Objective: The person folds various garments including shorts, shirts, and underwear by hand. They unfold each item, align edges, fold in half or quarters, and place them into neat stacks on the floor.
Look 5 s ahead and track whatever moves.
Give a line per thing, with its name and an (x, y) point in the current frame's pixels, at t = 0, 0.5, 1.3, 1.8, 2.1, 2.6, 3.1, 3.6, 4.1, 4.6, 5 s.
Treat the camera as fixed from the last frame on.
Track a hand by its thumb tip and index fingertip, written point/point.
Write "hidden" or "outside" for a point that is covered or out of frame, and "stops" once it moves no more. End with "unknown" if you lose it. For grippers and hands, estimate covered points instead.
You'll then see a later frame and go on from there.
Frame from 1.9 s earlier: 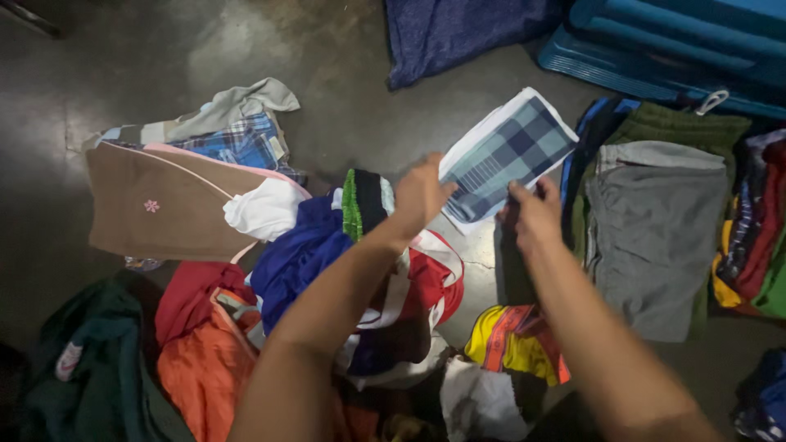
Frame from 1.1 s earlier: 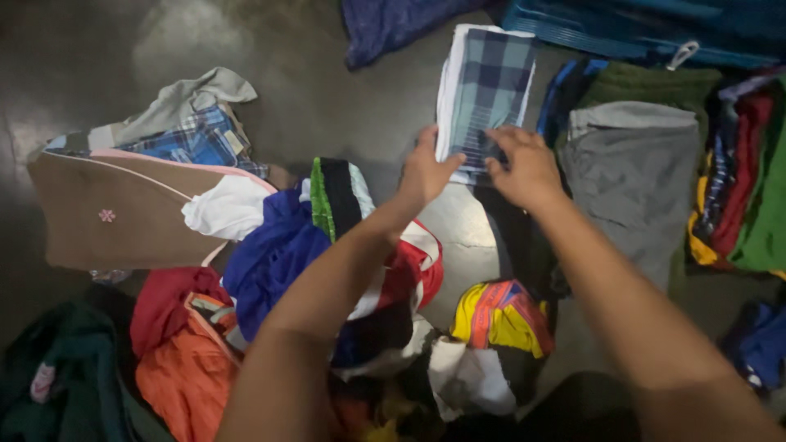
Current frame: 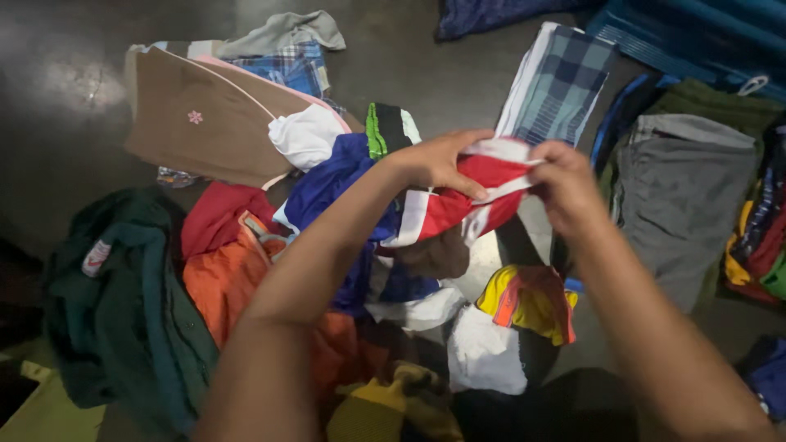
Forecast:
red pants with white side stripes: (473, 194) (601, 171) outside outside outside outside outside outside outside outside outside
left hand: (481, 198)/(490, 136) (631, 144)/(638, 131) unknown
right hand: (531, 175)/(533, 161) (596, 183)/(592, 138) outside outside outside outside outside outside outside outside outside

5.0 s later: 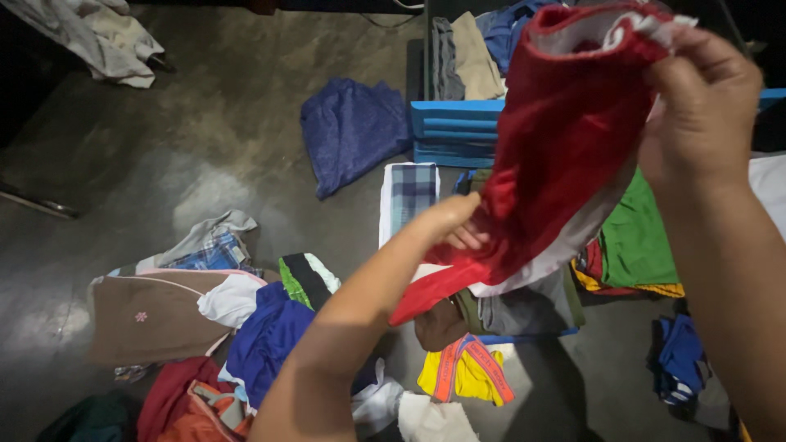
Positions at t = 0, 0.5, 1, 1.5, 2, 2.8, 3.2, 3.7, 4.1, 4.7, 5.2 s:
red pants with white side stripes: (553, 166) (535, 157) (449, 135) (455, 152) (509, 212) (433, 179) (427, 200) (440, 177) (394, 162) (391, 154) (436, 158)
left hand: (477, 191)/(484, 209) (460, 149)/(478, 144) (302, 96)/(297, 64) (355, 146)/(350, 120) (376, 181)/(386, 156) (320, 127)/(322, 103) (355, 150)/(301, 71) (316, 135)/(334, 119) (296, 118)/(298, 90) (293, 118)/(294, 97) (360, 130)/(364, 107)
right hand: (651, 61)/(654, 35) (642, 70)/(644, 41) (640, 73)/(650, 36) (613, 81)/(621, 47) (496, 169)/(491, 140) (550, 156)/(482, 127) (575, 149)/(522, 110) (571, 105)/(530, 114) (505, 182)/(492, 187) (474, 187)/(461, 171) (564, 111)/(550, 105)

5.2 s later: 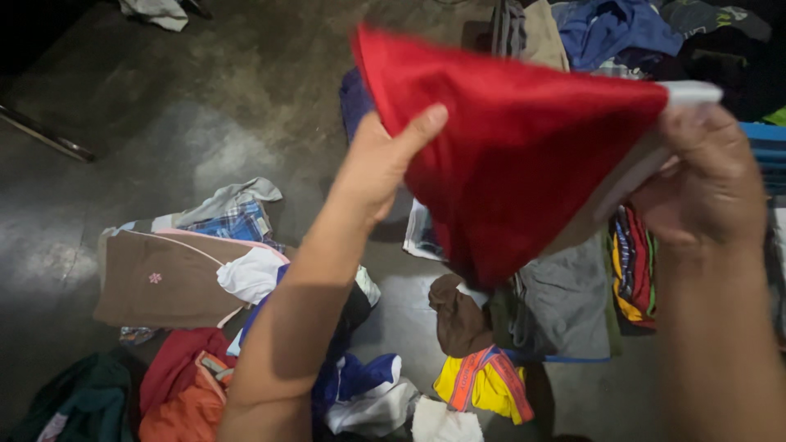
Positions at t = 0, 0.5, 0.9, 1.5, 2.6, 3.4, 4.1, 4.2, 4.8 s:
red pants with white side stripes: (516, 153) (513, 155) (545, 157) (514, 190) (542, 242) (544, 243) (559, 240) (555, 232) (561, 234)
left hand: (438, 111)/(440, 84) (427, 120)/(442, 101) (451, 135)/(460, 105) (420, 88)/(374, 47) (433, 264)/(421, 257) (470, 253)/(462, 251) (464, 239)/(468, 223) (451, 230)/(455, 210) (475, 257)/(465, 220)
right hand: (681, 123)/(663, 113) (650, 147)/(649, 122) (691, 130)/(717, 104) (663, 283)/(683, 234) (468, 302)/(467, 287) (434, 354)/(422, 347) (593, 261)/(608, 252) (597, 260)/(609, 252) (615, 259)/(617, 248)

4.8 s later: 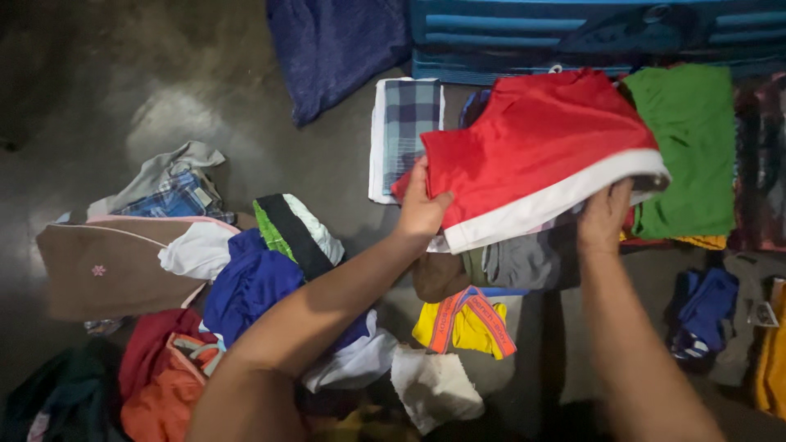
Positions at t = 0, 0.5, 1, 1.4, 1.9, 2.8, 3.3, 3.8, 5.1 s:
left hand: (450, 197)/(435, 158) (446, 191)/(429, 144) (439, 191)/(413, 146) (439, 196)/(412, 143) (431, 208)/(403, 200) (447, 220)/(450, 184) (457, 217)/(430, 163) (438, 187)/(449, 178) (461, 197)/(445, 159)
right hand: (602, 175)/(605, 162) (598, 185)/(588, 177) (494, 212)/(510, 180) (457, 249)/(464, 189) (475, 228)/(480, 198) (453, 212)/(474, 177) (499, 172)/(496, 164) (512, 178)/(505, 150) (492, 184)/(489, 154)

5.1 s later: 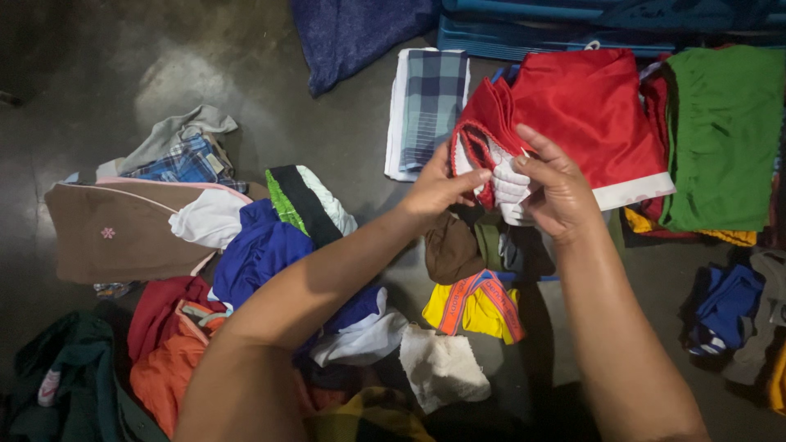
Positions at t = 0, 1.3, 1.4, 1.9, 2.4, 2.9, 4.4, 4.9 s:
red pants with white side stripes: (567, 133) (563, 135) (563, 136) (561, 139) (556, 144) (568, 140) stops
left hand: (487, 175)/(470, 135) (441, 169)/(457, 152) (439, 169)/(454, 152) (425, 150)/(450, 154) (444, 179)/(447, 171) (459, 172)/(464, 157) (482, 164)/(485, 162) (440, 161)/(435, 160)
right hand: (521, 162)/(519, 130) (506, 166)/(507, 140) (509, 163)/(510, 138) (462, 204)/(458, 173) (446, 221)/(440, 199) (459, 199)/(496, 147) (509, 174)/(534, 138) (443, 219)/(437, 182)

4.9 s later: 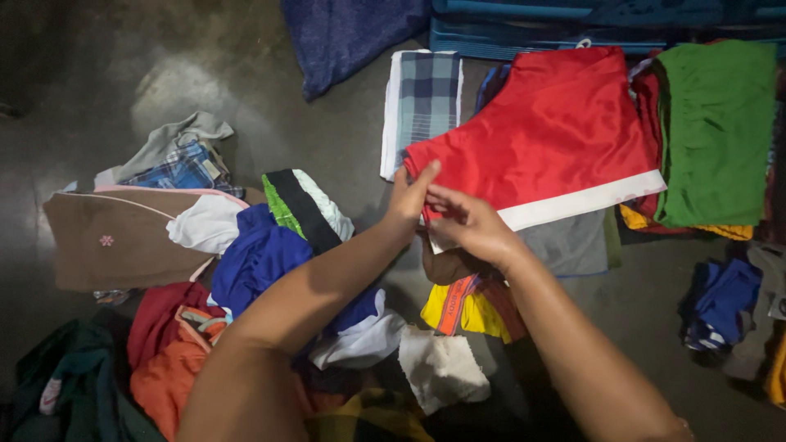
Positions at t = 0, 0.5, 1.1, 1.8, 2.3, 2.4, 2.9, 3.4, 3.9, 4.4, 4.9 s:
red pants with white side stripes: (553, 140) (548, 143) (543, 141) (544, 140) (550, 141) (551, 144) (623, 130) (596, 131) (609, 125) (621, 127) (608, 123)
left hand: (430, 164)/(426, 163) (442, 184)/(444, 169) (437, 187)/(412, 172) (430, 171)/(409, 159) (457, 172)/(438, 163) (486, 150)/(475, 142) (569, 120)/(573, 98) (579, 149)/(571, 121) (597, 156)/(594, 152) (574, 165)/(581, 157) (573, 116)/(577, 105)
right hand: (434, 222)/(427, 186) (455, 202)/(453, 178) (448, 225)/(450, 186) (457, 216)/(451, 205) (452, 248)/(440, 248) (448, 265)/(431, 256) (717, 85)/(704, 64) (728, 130)/(692, 98) (760, 67)/(720, 34) (753, 44)/(715, 18) (745, 59)/(719, 32)

